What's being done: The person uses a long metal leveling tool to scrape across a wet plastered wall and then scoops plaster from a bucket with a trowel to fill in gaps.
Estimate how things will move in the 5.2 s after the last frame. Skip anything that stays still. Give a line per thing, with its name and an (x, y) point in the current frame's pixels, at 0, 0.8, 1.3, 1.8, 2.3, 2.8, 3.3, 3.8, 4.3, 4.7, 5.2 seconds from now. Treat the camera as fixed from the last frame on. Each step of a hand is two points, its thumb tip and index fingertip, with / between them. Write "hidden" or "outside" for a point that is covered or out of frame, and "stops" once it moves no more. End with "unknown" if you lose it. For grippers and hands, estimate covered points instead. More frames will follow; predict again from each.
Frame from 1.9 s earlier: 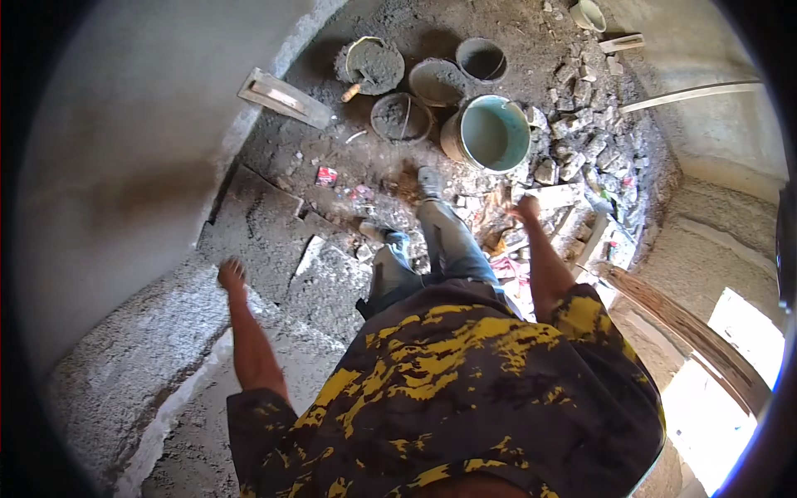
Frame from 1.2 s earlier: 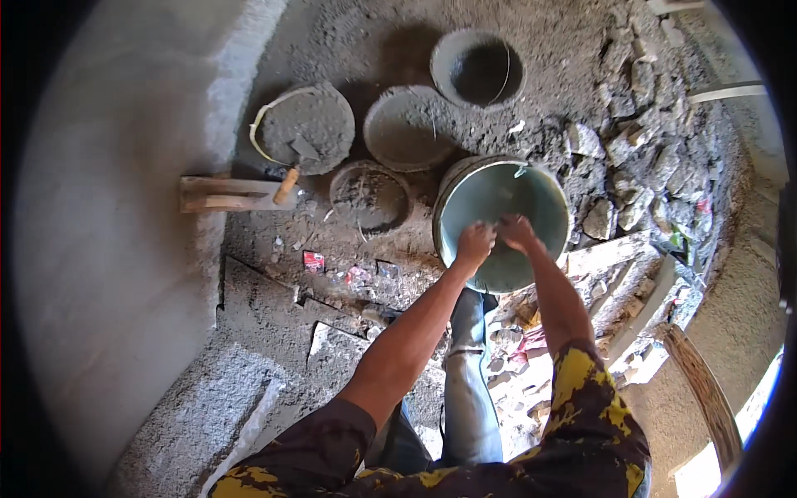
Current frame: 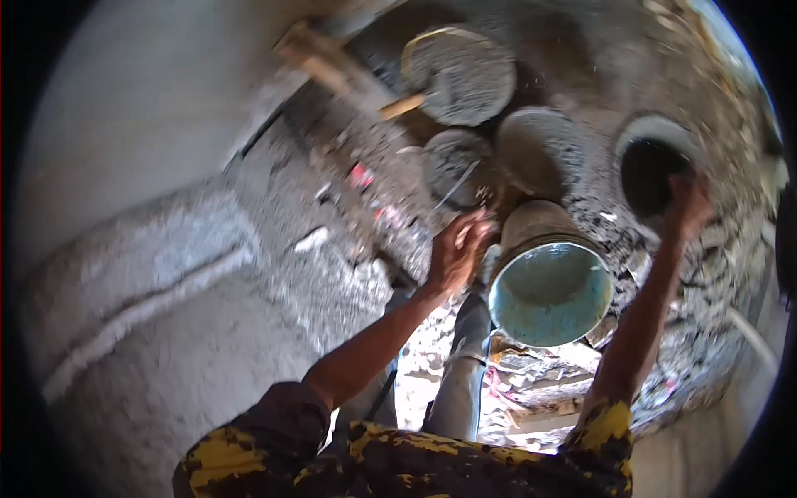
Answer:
small cement-stained bucket: (656, 172) (282, 288) (297, 314) (334, 347) (304, 327) (312, 334) (330, 310) (327, 303) (327, 301) (340, 316) (330, 313)
square trowel with wooden handle: (417, 100) (417, 100) (417, 100) (417, 82) (333, 158) (260, 262) (289, 252) (298, 260) (304, 293) (302, 269) (310, 288)
left hand: (481, 226)/(482, 209) (237, 289)/(264, 277) (286, 352)/(287, 344) (312, 371)/(315, 372) (298, 357)/(299, 357) (313, 348)/(317, 349) (328, 318)/(334, 320) (323, 307)/(327, 310) (324, 308)/(331, 315) (337, 322)/(343, 325) (324, 314)/(333, 327)
right hand: (681, 173)/(685, 165) (262, 345)/(252, 331) (327, 235)/(335, 221) (398, 83)/(412, 81) (329, 205)/(337, 200) (263, 271)/(264, 261) (289, 249)/(291, 241) (299, 267)/(300, 259) (301, 283)/(300, 278) (305, 267)/(307, 261) (312, 286)/(313, 281)

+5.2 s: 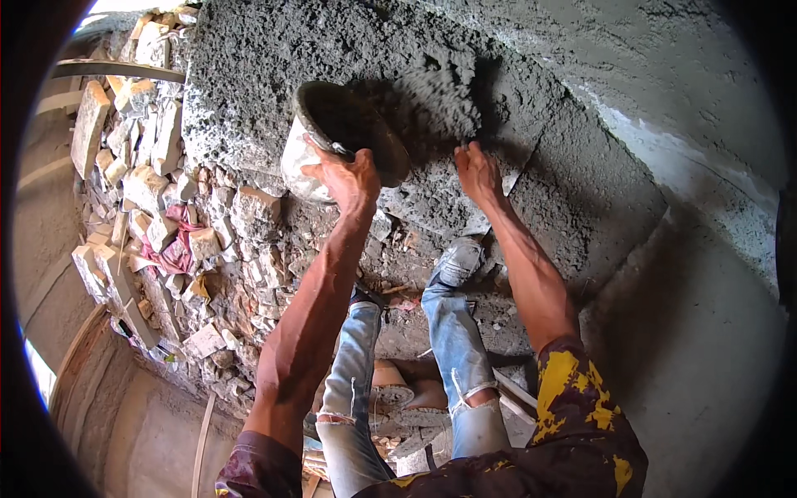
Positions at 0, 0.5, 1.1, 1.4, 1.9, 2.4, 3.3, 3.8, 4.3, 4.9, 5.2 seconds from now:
small cement-stained bucket: (344, 137) (331, 137) (331, 144) (330, 140) (316, 149) (325, 142) (307, 163) (296, 241) (310, 269) stops
square trowel with wooden handle: (453, 120) (479, 46) (375, 113) (478, 100) (362, 107) (381, 84) (384, 121) (292, 245) (292, 282) hidden hidden
left hand: (354, 157)/(296, 139) (330, 158)/(283, 142) (322, 155)/(298, 141) (329, 158)/(300, 147) (320, 163)/(272, 151) (325, 159)/(278, 144) (322, 182)/(271, 171) (285, 289)/(279, 279) (277, 324)/(271, 318) (308, 477)/(311, 469) (310, 434)/(311, 431)
right hand: (450, 148)/(458, 155) (487, 81)/(501, 77) (419, 141)/(426, 138) (467, 143)/(476, 137) (418, 141)/(422, 130) (403, 107)/(404, 102) (396, 159)/(402, 149) (325, 297)/(321, 280) (294, 298)/(307, 290) (265, 475)/(268, 472) (293, 461)/(292, 456)

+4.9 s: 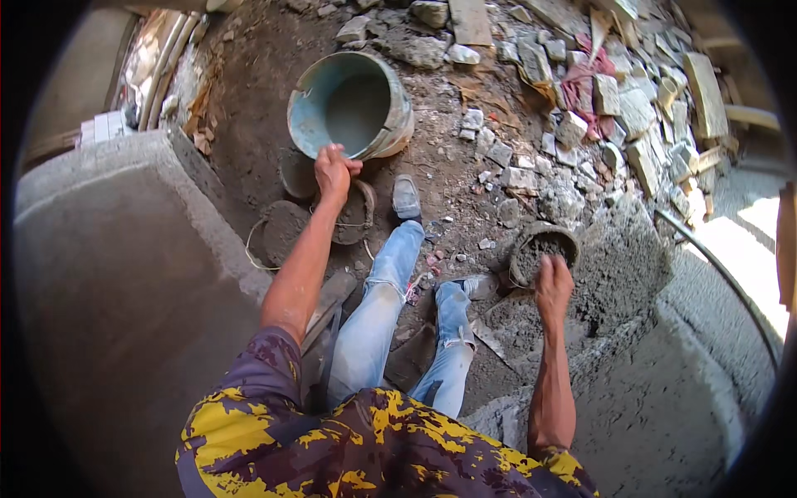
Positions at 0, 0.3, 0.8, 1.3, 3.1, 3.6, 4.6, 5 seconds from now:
square trowel with wooden handle: hidden hidden hidden (540, 265) (540, 265) (540, 265) (572, 257) (548, 247)
clear plastic cup: hidden hidden hidden hidden (525, 326) (366, 130) hidden hidden
left hand: (337, 143)/(348, 149) (345, 113)/(345, 112) (365, 121)/(364, 123) (357, 121)/(357, 123) (382, 142)/(382, 123) (318, 115)/(314, 109) (391, 112)/(379, 108) (392, 112)/(382, 109)
right hand: (544, 258)/(541, 261) (343, 98)/(346, 95) (370, 129)/(376, 131) (362, 127)/(369, 128) (543, 296)/(552, 304) (364, 109)/(380, 108) (560, 278)/(568, 280) (538, 254)/(535, 258)

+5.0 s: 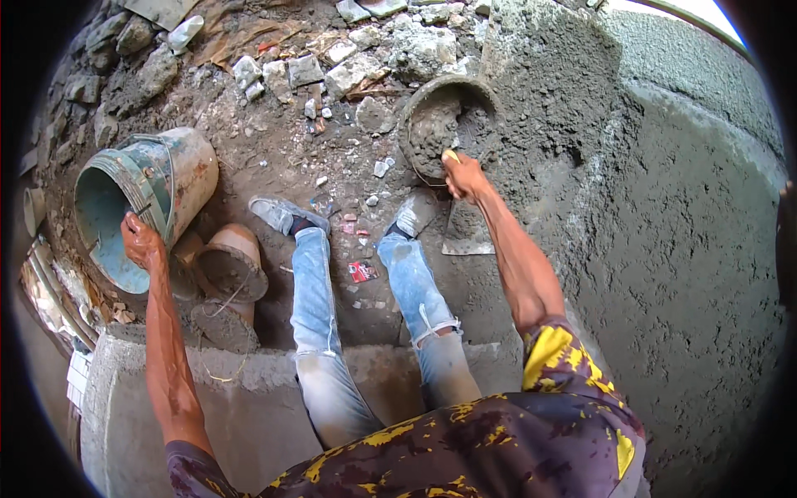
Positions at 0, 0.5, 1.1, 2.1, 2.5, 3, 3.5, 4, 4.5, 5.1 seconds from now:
square trowel with wooden handle: (455, 141) (496, 126) (455, 152) hidden hidden (444, 185) stops
clear plastic cup: hidden hidden hidden (144, 227) (144, 227) (155, 224) (119, 261) (490, 277) (505, 289) (125, 244)
left hand: (129, 213)/(126, 215) (139, 198)/(137, 196) (119, 218)/(118, 214) (120, 235)/(118, 230) (118, 293)/(111, 287) (117, 294)/(111, 287) (122, 286)/(117, 279) (131, 275)/(126, 267) (130, 279)/(126, 272) (131, 270)/(124, 263)
right hand: (446, 161)/(448, 167) (502, 137)/(507, 142) (463, 168)/(468, 168) (372, 148)/(392, 126) (106, 266)/(95, 250) (135, 235)/(145, 236) (102, 308)/(79, 280) (449, 285)/(468, 249) (459, 291)/(485, 259) (80, 291)/(90, 253)

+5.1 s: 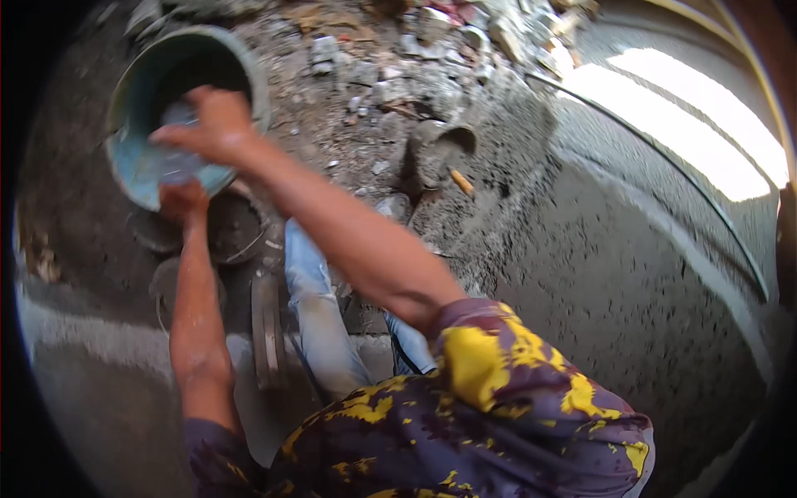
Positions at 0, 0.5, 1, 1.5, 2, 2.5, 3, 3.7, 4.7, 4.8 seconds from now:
square trowel with wooden handle: (457, 177) (451, 160) (456, 167) (453, 158) (441, 164) (466, 142) (477, 139) (432, 161) (439, 151) (441, 161)
clear plastic cup: (181, 141) (186, 120) hidden hidden hidden hidden hidden hidden hidden hidden
left hand: (186, 169)/(176, 159) (175, 164)/(170, 154) (341, 153)/(338, 139) (437, 133)/(431, 122) (436, 134)/(431, 124) (440, 135)/(435, 125) (436, 133)/(429, 123) (433, 131)/(427, 122) (432, 183)/(420, 171) (428, 182)/(418, 171)
right hand: (169, 139)/(202, 106) (465, 166)/(474, 162) (478, 187)/(481, 183) (467, 167)/(466, 165) (460, 173)/(455, 170) (481, 163)/(480, 157) (490, 151)/(490, 150) (451, 165)/(448, 163) (452, 163)/(447, 164) (456, 168)/(455, 167)

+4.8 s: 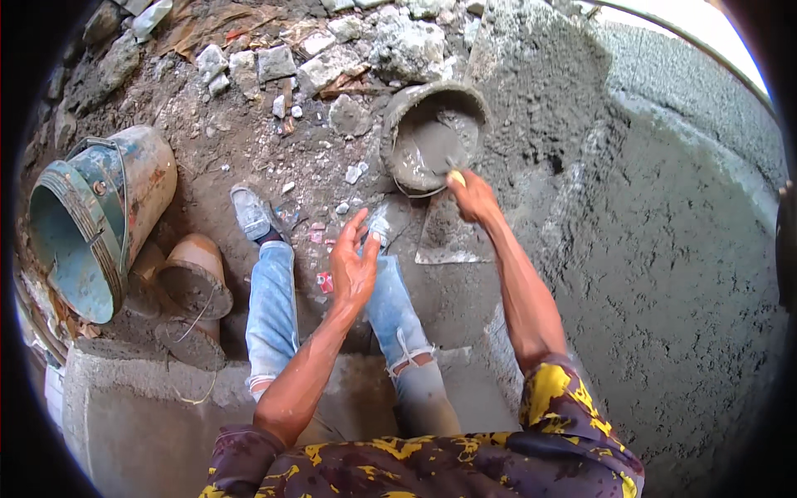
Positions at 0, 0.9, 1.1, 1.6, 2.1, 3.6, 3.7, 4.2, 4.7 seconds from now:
small cement-stained bucket: (435, 137) (435, 137) (435, 137) (435, 137) (435, 137) (435, 137) (435, 137) (442, 120) (495, 179)
square trowel with wooden handle: (445, 162) (440, 143) (449, 137) (446, 140) (487, 119) (488, 136) (505, 143) (505, 340) (499, 381)
left hand: (377, 236)/(363, 213) (350, 212)/(345, 190) (368, 202)/(364, 181) (359, 215)/(357, 195) (354, 208)/(351, 187) (384, 187)/(380, 175) (399, 192)/(390, 178) (447, 169)/(433, 172) (517, 206)/(518, 227)
right hand: (458, 179)/(461, 176) (437, 173)/(439, 174) (449, 155)/(458, 146) (440, 166)/(449, 161) (474, 162)/(481, 158) (483, 191)/(497, 178) (489, 195)/(502, 187) (487, 357)/(488, 357) (481, 406)/(480, 406)

